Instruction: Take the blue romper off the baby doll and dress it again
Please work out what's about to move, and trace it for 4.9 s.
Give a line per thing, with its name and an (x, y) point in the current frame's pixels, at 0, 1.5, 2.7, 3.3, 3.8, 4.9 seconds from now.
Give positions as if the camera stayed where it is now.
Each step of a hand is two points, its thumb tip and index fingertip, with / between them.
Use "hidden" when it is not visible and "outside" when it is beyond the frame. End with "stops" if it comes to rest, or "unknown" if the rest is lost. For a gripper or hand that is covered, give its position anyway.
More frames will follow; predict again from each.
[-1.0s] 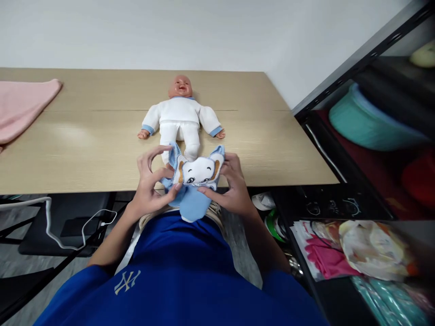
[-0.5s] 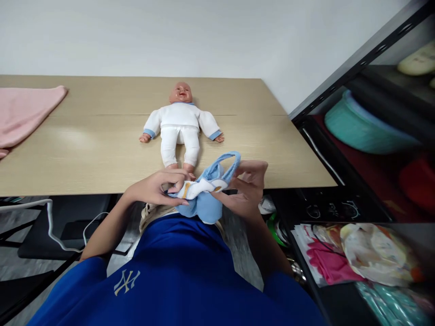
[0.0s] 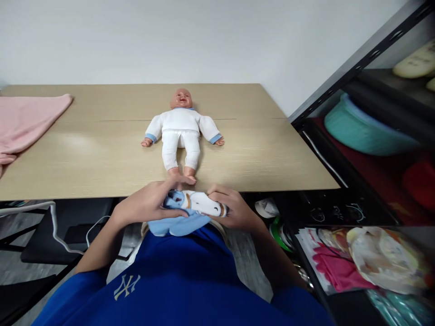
blue romper with animal face bib: (187, 212) (184, 198) (183, 173) (185, 165) (189, 165) (192, 155)
left hand: (188, 214)/(193, 185) (168, 207)/(169, 206) (167, 174)/(165, 164) (168, 168)/(171, 157) (186, 157)/(182, 149) (184, 157)/(191, 159)

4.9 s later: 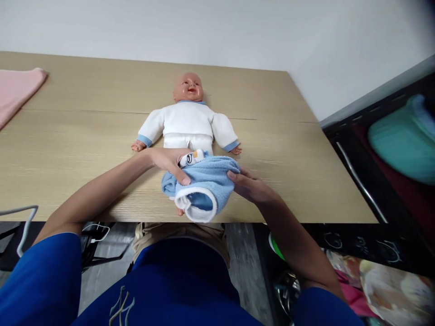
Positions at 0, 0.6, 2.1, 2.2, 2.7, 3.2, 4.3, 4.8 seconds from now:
blue romper with animal face bib: (200, 179) (199, 178) (207, 188) (207, 189) (208, 194) (209, 193) (203, 176) (194, 178)
left hand: (191, 190)/(198, 181) (198, 174)/(203, 177) (198, 185)/(203, 177) (195, 185)/(200, 178) (198, 192)/(211, 175) (199, 193)/(207, 174) (207, 189)/(202, 178) (185, 184)/(177, 173)
right hand: (223, 174)/(211, 175) (223, 183)/(209, 184) (208, 198)/(209, 187) (211, 195)/(213, 185) (214, 202)/(216, 197) (219, 200)/(223, 194) (216, 187)/(216, 178) (218, 160)/(218, 164)

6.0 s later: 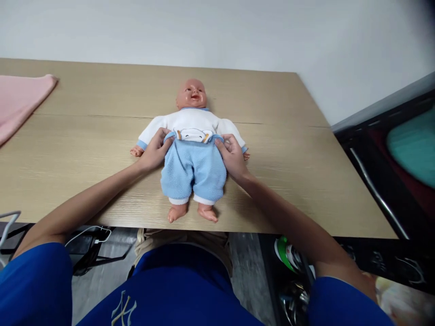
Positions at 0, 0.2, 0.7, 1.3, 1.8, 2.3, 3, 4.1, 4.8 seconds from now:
left hand: (178, 135)/(172, 138) (176, 132)/(173, 138) (171, 129)/(166, 135) (173, 131)/(168, 138) (168, 132)/(168, 137) (168, 131)/(166, 136) (166, 128)/(162, 136) (161, 130)/(163, 133) (149, 128)/(151, 130)
right hand: (214, 138)/(217, 141) (212, 135)/(216, 141) (216, 137)/(218, 143) (215, 131)/(215, 141) (223, 136)/(218, 142) (223, 136)/(216, 140) (224, 135)/(222, 137) (159, 130)/(151, 130) (172, 122)/(174, 123)

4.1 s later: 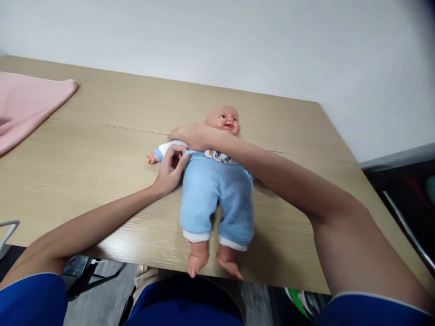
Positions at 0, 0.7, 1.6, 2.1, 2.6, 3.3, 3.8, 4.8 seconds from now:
left hand: (188, 153)/(187, 154) (175, 150)/(174, 150) (186, 129)/(182, 133) unknown
right hand: (179, 148)/(170, 147) (202, 147)/(201, 146) (213, 140)/(211, 142) (225, 136)/(221, 138) (221, 143)/(221, 143) (261, 184)/(268, 165) (269, 156)/(282, 135) (262, 154)/(257, 158)

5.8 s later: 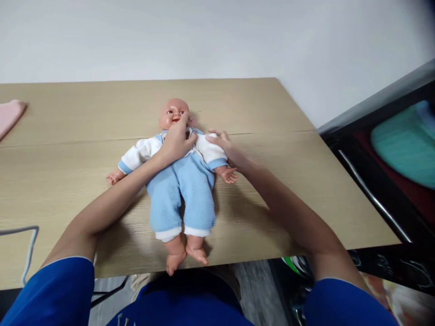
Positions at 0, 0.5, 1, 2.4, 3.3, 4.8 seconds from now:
left hand: (198, 132)/(196, 125) (198, 134)/(197, 130) (201, 135)/(195, 133) (155, 160)/(151, 164) (177, 260)/(159, 225) (207, 159)/(206, 136)

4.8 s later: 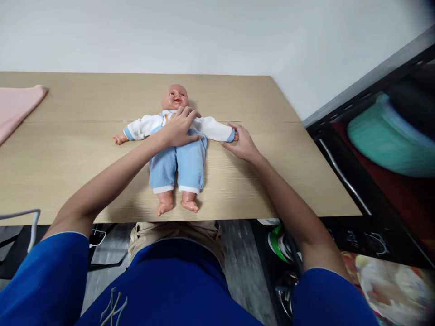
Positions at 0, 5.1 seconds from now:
right hand: (219, 145)/(227, 128) (201, 145)/(203, 143)

